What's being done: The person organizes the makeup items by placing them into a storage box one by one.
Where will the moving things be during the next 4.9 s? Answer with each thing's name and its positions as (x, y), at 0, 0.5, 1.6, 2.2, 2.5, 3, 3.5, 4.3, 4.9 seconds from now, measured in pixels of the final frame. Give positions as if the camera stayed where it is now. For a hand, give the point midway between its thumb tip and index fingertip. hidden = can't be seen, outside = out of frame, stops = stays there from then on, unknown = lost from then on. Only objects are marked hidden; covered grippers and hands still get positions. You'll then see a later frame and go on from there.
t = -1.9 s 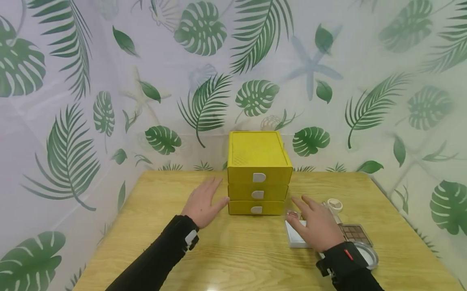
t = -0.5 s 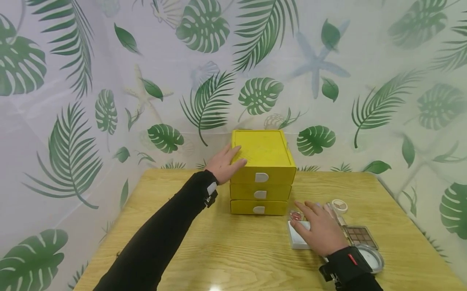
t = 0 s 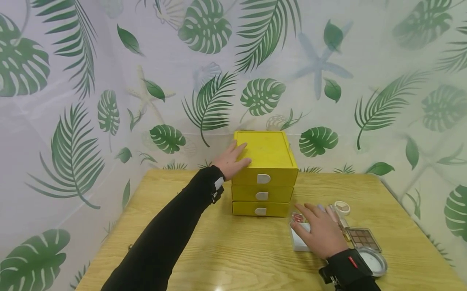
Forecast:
yellow drawer with white handle: (265, 177) (265, 177) (265, 177) (265, 177) (265, 177) (262, 177) (262, 178) (263, 184) (267, 190)

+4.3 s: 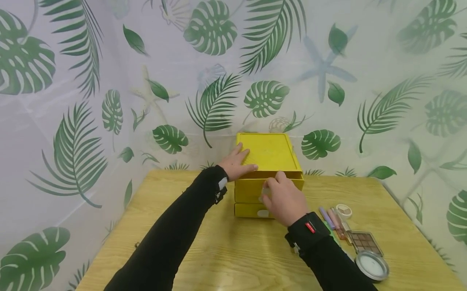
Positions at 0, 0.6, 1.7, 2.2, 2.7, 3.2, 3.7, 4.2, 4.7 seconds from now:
yellow drawer with white handle: (266, 186) (270, 192) (265, 198) stops
white square box: (302, 240) (302, 240) (302, 240) (302, 240) (302, 240) (299, 236) (300, 239) (302, 237) (330, 211)
right hand: (269, 188) (271, 199) (273, 209) (301, 220) (297, 225) (297, 231) (299, 232) (299, 229) (323, 202)

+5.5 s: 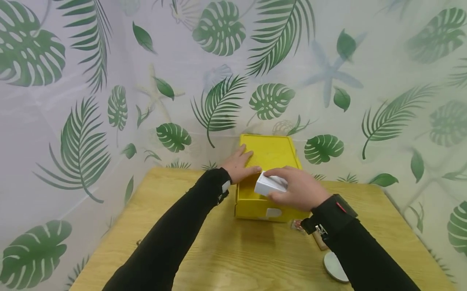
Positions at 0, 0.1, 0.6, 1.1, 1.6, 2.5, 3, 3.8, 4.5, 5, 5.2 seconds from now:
white square box: (271, 185) (267, 184) (258, 191) (253, 192) (249, 194) (253, 192) stops
round white compact: (336, 266) (336, 266) (336, 266) (336, 266) (336, 266) (336, 266) (336, 266) (336, 266) (336, 266) (328, 257) (329, 258)
right hand: (271, 182) (268, 181) (260, 186) (255, 186) (254, 187) (254, 187) (303, 178) (301, 217) (320, 222) (326, 253) (326, 255)

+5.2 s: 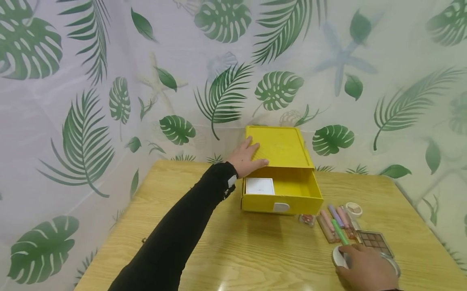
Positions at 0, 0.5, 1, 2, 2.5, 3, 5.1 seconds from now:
round white compact: (341, 257) (339, 258) (342, 247) (302, 185) (286, 188) (282, 185) (285, 185)
right hand: (334, 249) (332, 251) (329, 238) (297, 184) (285, 186) (283, 181) unknown

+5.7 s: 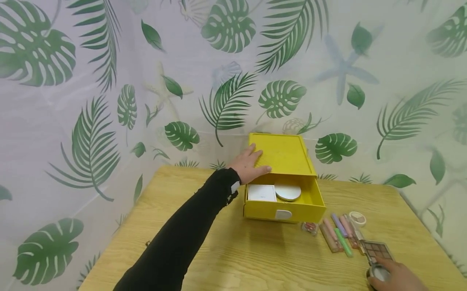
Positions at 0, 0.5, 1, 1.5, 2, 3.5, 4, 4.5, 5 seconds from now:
round black powder compact with clear lid: (379, 276) (380, 277) (379, 276) (357, 215) (329, 189) (300, 195) (297, 195) (291, 194) (289, 192)
right hand: (365, 259) (366, 262) (364, 256) (346, 202) (319, 182) (293, 192) (291, 193) (286, 190) (284, 186)

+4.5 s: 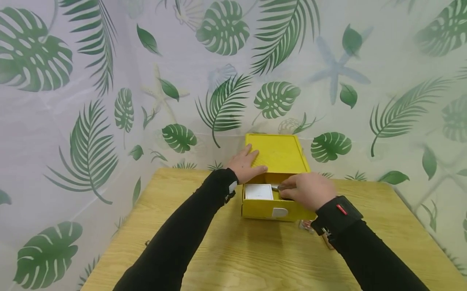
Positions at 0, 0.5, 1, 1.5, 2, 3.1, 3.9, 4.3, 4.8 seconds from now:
yellow drawer with white handle: (279, 201) (279, 201) (279, 201) (279, 201) (277, 200) (277, 191) (276, 185) stops

